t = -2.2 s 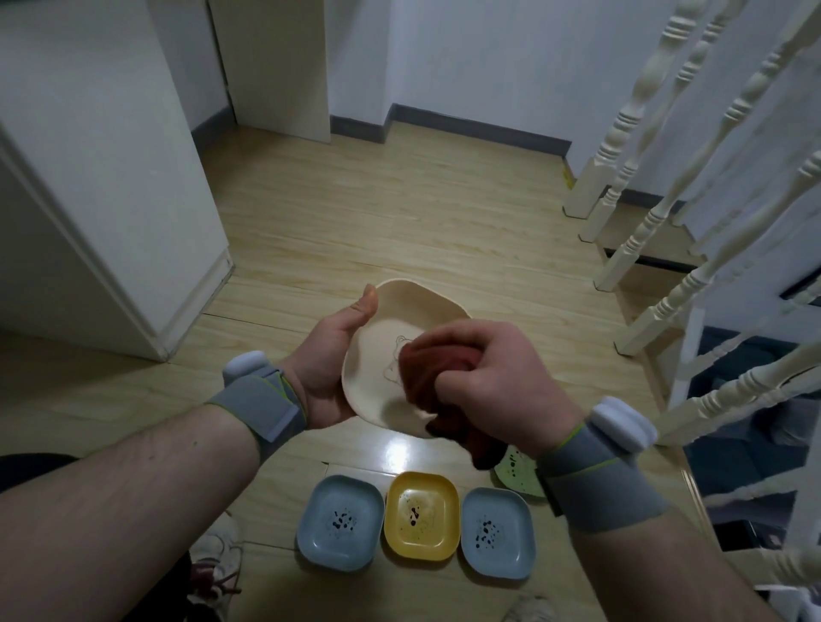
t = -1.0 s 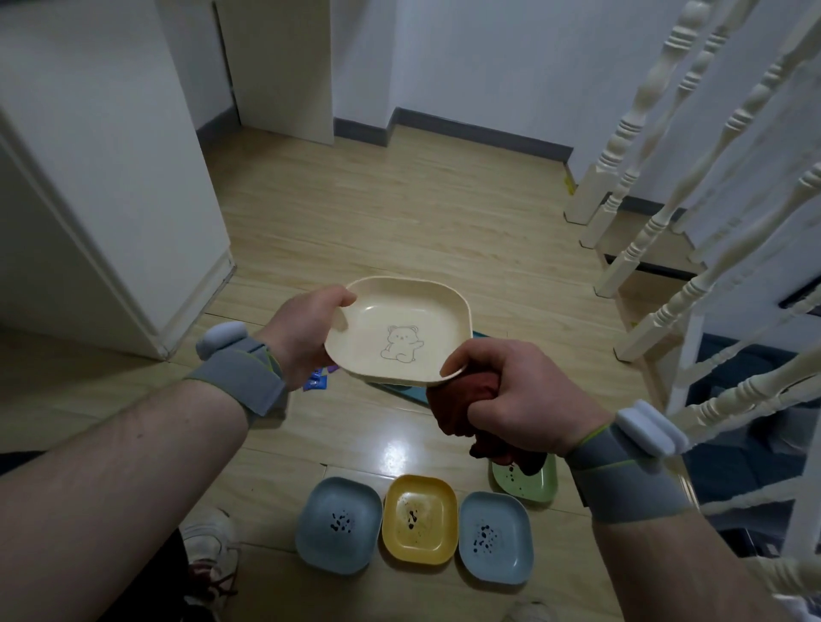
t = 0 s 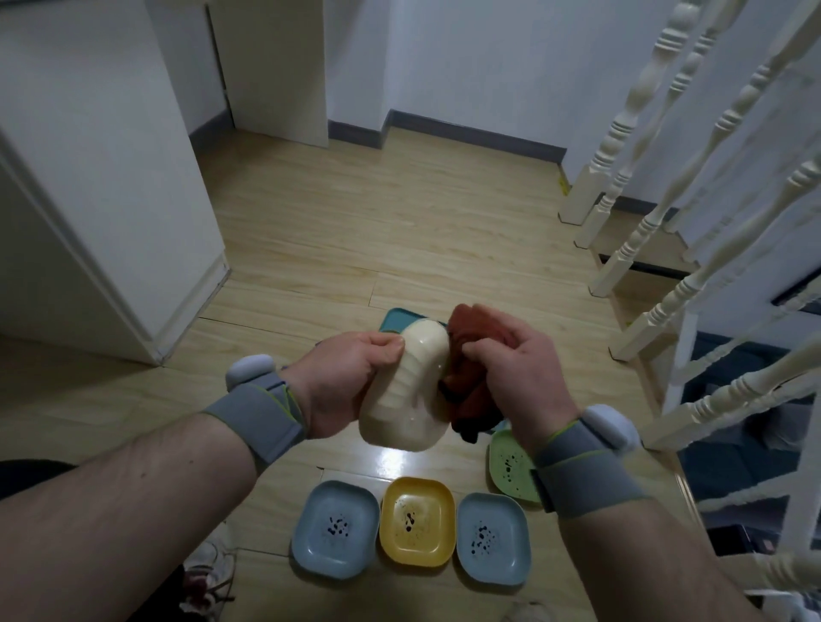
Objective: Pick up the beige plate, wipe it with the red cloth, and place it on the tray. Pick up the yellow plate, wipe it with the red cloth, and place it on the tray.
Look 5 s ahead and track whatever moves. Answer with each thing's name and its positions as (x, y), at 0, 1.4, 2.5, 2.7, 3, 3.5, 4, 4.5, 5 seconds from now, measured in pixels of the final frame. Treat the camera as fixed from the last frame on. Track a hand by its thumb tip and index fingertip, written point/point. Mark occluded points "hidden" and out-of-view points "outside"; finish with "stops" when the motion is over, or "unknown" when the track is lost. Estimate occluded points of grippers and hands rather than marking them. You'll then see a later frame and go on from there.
beige plate: (408, 385) (386, 312) (394, 336) (395, 347) (393, 375) (396, 361) (390, 325) (405, 335) (406, 340)
red cloth: (470, 375) (384, 347) (368, 372) (439, 382) (396, 360) (456, 392) (459, 401) stops
left hand: (402, 347)/(425, 358) (334, 293)/(373, 300) (360, 319)/(398, 338) (357, 315)/(395, 326) (373, 334)/(407, 350) (366, 320)/(387, 328) (392, 350)/(382, 364) (389, 371)/(393, 374) (389, 387)/(394, 383)
right hand: (463, 349)/(463, 306) (403, 385)/(386, 329) (387, 405)/(357, 354) (447, 375)/(432, 328) (402, 389)/(381, 339) (458, 374)/(443, 355) (458, 380)/(453, 366) (462, 390)/(458, 381) (459, 390)/(455, 380)

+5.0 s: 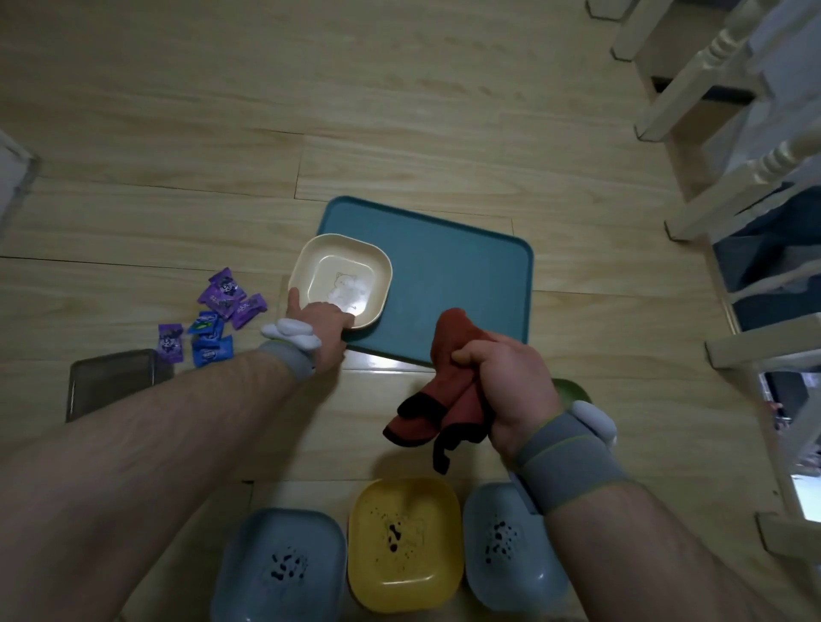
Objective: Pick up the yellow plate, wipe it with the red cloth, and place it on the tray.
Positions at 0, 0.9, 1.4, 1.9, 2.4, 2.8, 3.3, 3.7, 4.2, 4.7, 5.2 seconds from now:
beige plate: (341, 280) (310, 329) (310, 329) (310, 329) hidden hidden hidden hidden hidden hidden hidden
red cloth: (449, 389) (461, 408) (553, 538) hidden hidden hidden hidden hidden outside hidden hidden
yellow plate: (405, 543) (401, 501) (367, 405) hidden hidden hidden hidden hidden hidden hidden hidden
left hand: (342, 337)/(350, 325) (371, 445)/(371, 446) (270, 433)/(295, 426) unknown
right hand: (454, 359)/(447, 341) (461, 375)/(451, 353) (570, 460)/(546, 428) unknown

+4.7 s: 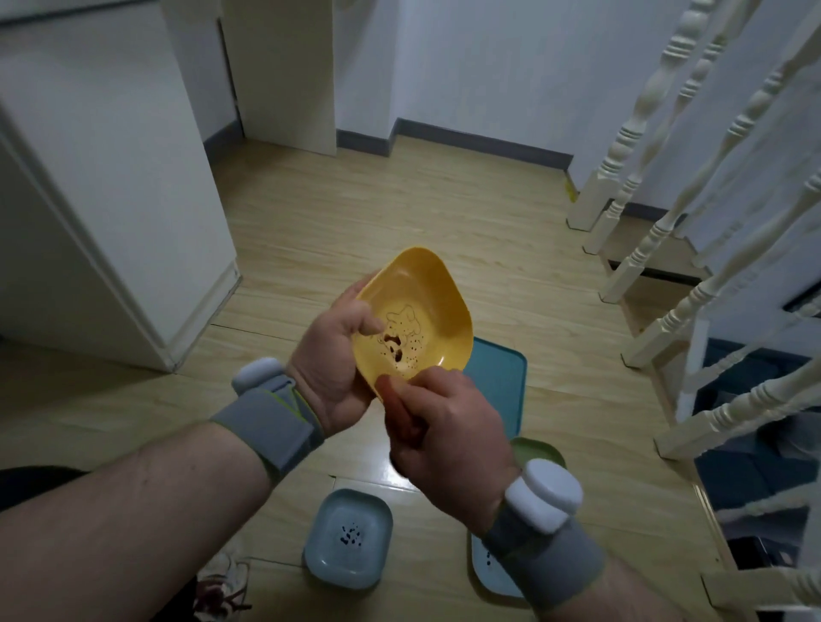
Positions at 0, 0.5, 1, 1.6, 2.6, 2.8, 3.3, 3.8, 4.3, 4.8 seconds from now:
red cloth: (399, 413) (428, 409) (435, 406) (449, 410) (400, 446) (436, 452) (420, 390) (423, 387) (399, 427) (397, 433)
yellow plate: (413, 327) (395, 360) (425, 327) (413, 362) (424, 387) (433, 391) (422, 391) (412, 385) (416, 367) (414, 371)
left hand: (386, 327)/(407, 284) (379, 320)/(404, 326) (432, 301)/(445, 308) (395, 322)/(428, 324) (407, 314)/(445, 353) (412, 314)/(453, 353) (403, 310)/(458, 349) (389, 309)/(439, 346) (409, 301)/(420, 346) (406, 292)/(424, 328)
right hand: (393, 416)/(388, 386) (424, 422)/(422, 388) (416, 401)/(412, 388) (440, 389)/(434, 384) (406, 454)/(382, 424) (432, 436)/(419, 431) (432, 376)/(443, 344) (403, 435)/(427, 374) (386, 445)/(390, 421) (387, 451)/(382, 441)

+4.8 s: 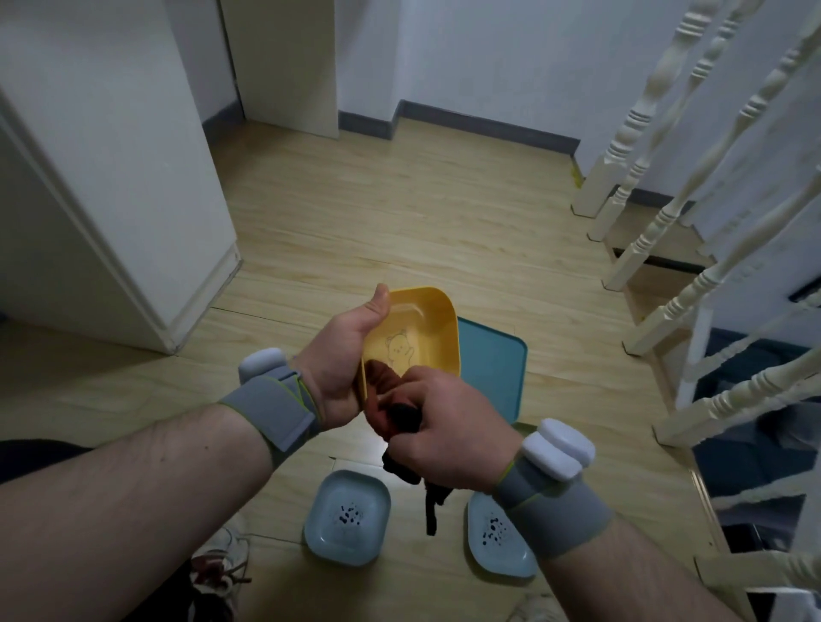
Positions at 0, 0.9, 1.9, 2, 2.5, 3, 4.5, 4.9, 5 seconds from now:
red cloth: (391, 413) (396, 406) (398, 402) (394, 399) (435, 377) (430, 386) (439, 370) (414, 367) (436, 360)
yellow plate: (409, 351) (418, 348) (415, 361) (410, 356) (411, 350) (407, 355) (415, 325) (413, 311) (420, 323)
left hand: (401, 270)/(420, 308) (401, 277)/(421, 330) (403, 294)/(429, 322) (396, 290)/(424, 320) (396, 277)/(429, 314) (391, 265)/(435, 324) (410, 307)/(439, 319) (406, 339)/(434, 317) (406, 344)/(445, 319)
right hand: (382, 430)/(377, 421) (388, 433)/(388, 432) (393, 437)/(379, 405) (395, 432)/(381, 396) (424, 406)/(419, 375) (421, 408)/(430, 402) (424, 389)/(432, 386) (402, 412)/(397, 369) (422, 399)/(423, 363)

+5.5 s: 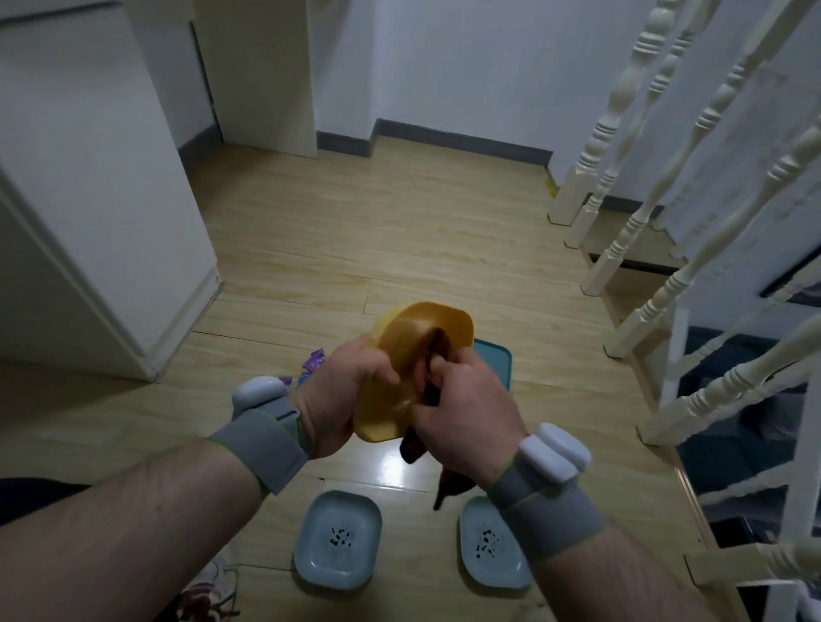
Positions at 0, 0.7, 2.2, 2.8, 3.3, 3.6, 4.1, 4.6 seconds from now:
red cloth: (427, 389) (406, 387) (419, 410) (458, 388) (438, 391) (434, 393) (378, 385) (439, 397)
yellow plate: (408, 367) (412, 371) (403, 346) (394, 383) (388, 389) (389, 393) (384, 335) (388, 302)
left hand: (397, 377)/(425, 361) (402, 325)/(436, 364) (388, 315)/(393, 302) (387, 340)/(412, 340) (395, 348)/(423, 357) (400, 350)/(426, 359) (350, 311)/(391, 345) (335, 286)/(374, 289)
right hand: (412, 395)/(416, 382) (397, 394)/(385, 361) (423, 409)/(417, 404) (451, 353)/(452, 306) (430, 369)/(424, 304) (421, 367)/(415, 303) (381, 422)/(356, 363) (433, 355)/(445, 313)

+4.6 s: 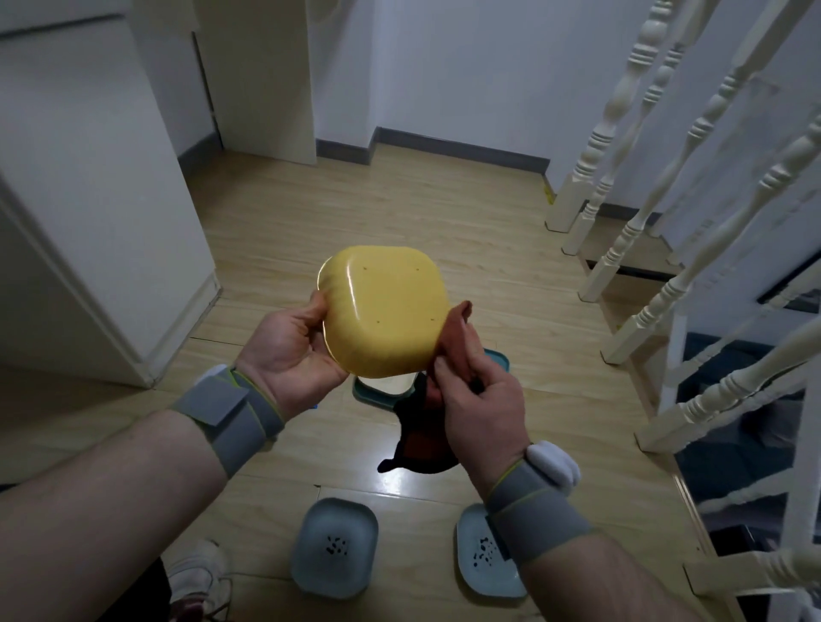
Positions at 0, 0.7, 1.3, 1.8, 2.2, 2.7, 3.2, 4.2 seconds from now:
red cloth: (434, 404) (464, 408) (374, 397) (392, 385) (431, 403) (375, 404) (444, 414) (396, 395)
yellow plate: (384, 309) (395, 348) (383, 338) (397, 350) (393, 408) (383, 361) (390, 316) (393, 372)
left hand: (331, 293)/(370, 296) (363, 315)/(392, 322) (352, 321)/(377, 316) (370, 329)/(395, 328) (390, 364)/(414, 369) (365, 348)/(390, 371) (336, 305)/(365, 308) (382, 354)/(398, 351)
right hand: (427, 362)/(439, 320) (466, 345)/(459, 315) (374, 416)/(351, 369) (398, 402)/(379, 338) (422, 365)/(409, 320) (364, 421)/(349, 400) (447, 357)/(455, 323) (392, 395)/(371, 354)

